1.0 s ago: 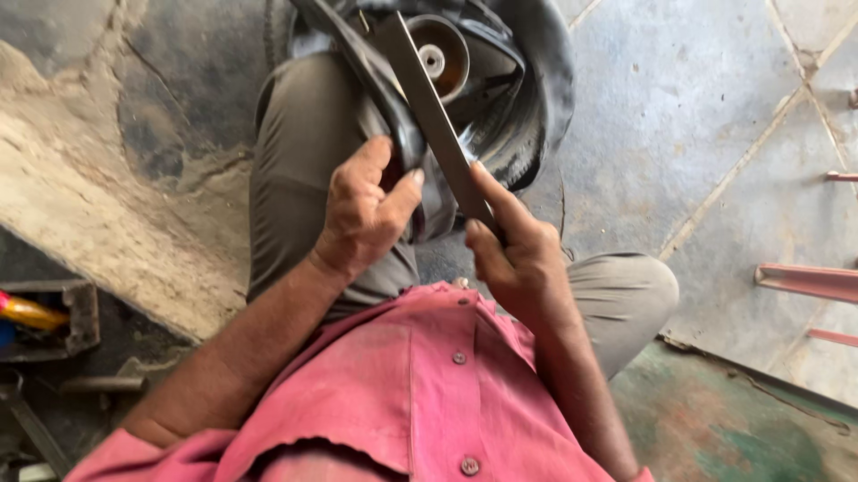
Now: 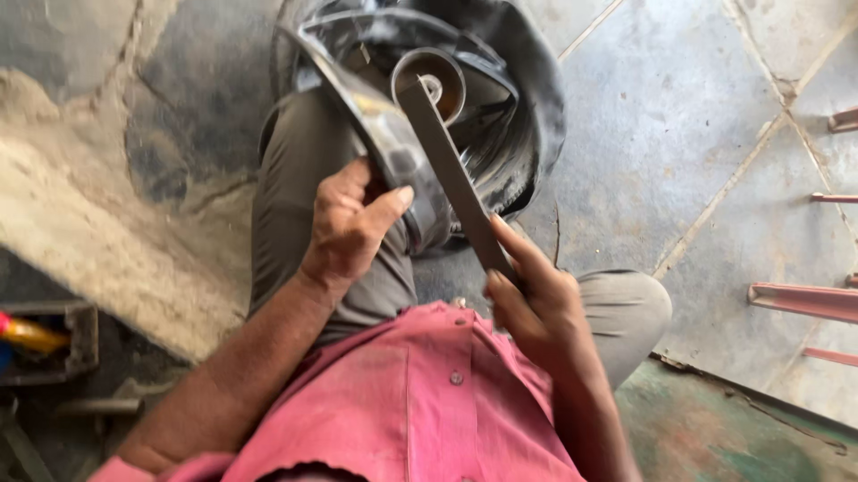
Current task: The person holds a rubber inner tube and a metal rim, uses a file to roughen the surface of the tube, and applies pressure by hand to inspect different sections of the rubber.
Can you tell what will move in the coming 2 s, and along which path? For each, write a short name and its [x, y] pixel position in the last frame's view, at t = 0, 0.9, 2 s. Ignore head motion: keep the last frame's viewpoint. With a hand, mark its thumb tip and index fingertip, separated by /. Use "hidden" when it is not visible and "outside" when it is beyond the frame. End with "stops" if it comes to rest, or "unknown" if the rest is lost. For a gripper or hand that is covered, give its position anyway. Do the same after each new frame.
flat metal file: [456, 181] [459, 175] [436, 156]
left hand: [406, 195]/[415, 171] [417, 188]/[421, 171] [418, 186]/[401, 194]

